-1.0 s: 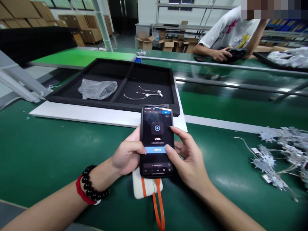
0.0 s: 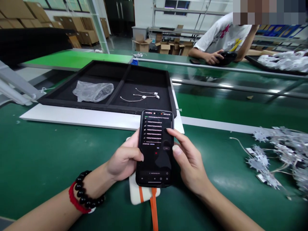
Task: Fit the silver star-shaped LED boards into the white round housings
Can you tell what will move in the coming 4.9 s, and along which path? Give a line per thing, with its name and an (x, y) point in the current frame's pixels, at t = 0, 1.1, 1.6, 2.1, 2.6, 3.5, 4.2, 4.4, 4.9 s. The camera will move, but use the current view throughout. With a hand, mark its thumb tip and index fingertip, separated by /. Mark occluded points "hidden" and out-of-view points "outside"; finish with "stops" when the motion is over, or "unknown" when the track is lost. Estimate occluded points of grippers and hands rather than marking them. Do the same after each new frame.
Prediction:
left hand: (145, 162)/(157, 127) (145, 160)/(157, 126) (145, 158)/(155, 125) (149, 154)/(155, 125) (153, 136)/(154, 126) (148, 156)/(154, 126) (147, 159)/(154, 124) stops
right hand: (172, 145)/(166, 130) (171, 140)/(171, 120) (171, 143)/(169, 124) (172, 144)/(169, 125) (172, 144)/(170, 124) (165, 150)/(170, 123) (164, 151)/(161, 132) (164, 151)/(159, 134) (165, 152)/(157, 139)

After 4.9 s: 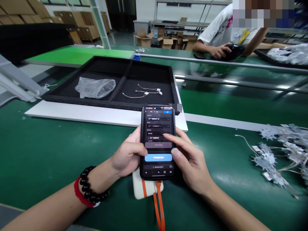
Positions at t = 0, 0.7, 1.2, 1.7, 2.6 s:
right hand: (169, 149)/(161, 136) (169, 147)/(165, 127) (166, 144)/(165, 123) (165, 147)/(163, 128) (165, 146)/(164, 125)

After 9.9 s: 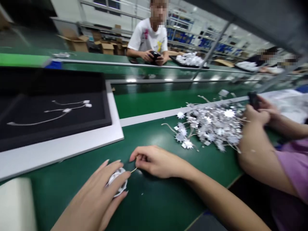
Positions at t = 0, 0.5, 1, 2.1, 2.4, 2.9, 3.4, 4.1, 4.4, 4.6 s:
white round housing with wire: (118, 182) (114, 182) (109, 183) (95, 194) (93, 194) (96, 194) (101, 191) (102, 190) (104, 189) (108, 186)
silver star-shaped LED board: hidden hidden (100, 173) (100, 185) (98, 177) (100, 185) (104, 184) (103, 185) (104, 182) (107, 175)
right hand: (137, 162)/(131, 162) (171, 127)/(171, 130) (100, 156)/(114, 156) (104, 173)/(113, 184) (110, 168)/(112, 180) (111, 172)/(116, 185) (117, 167)/(119, 178) (113, 177)/(115, 188) (110, 185)/(112, 190) (109, 176)/(116, 183)

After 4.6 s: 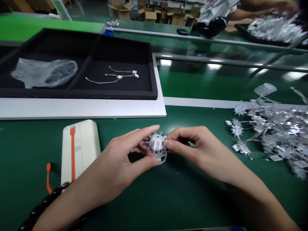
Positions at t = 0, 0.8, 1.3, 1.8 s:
silver star-shaped LED board: (157, 143) (158, 152) (156, 155) (156, 156)
left hand: (157, 153)/(162, 128) (157, 159)/(161, 150) (156, 160)/(162, 152) (158, 162)/(163, 152)
right hand: (160, 144)/(163, 153) (160, 151)/(174, 159) (160, 155)/(174, 163) (170, 156)/(174, 169)

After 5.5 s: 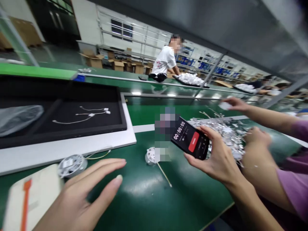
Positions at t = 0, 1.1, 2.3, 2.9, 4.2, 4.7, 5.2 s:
black smartphone: (189, 138) outside outside outside (19, 170) stops
right hand: (185, 150)/(197, 122) (10, 213)/outside outside outside outside outside outside

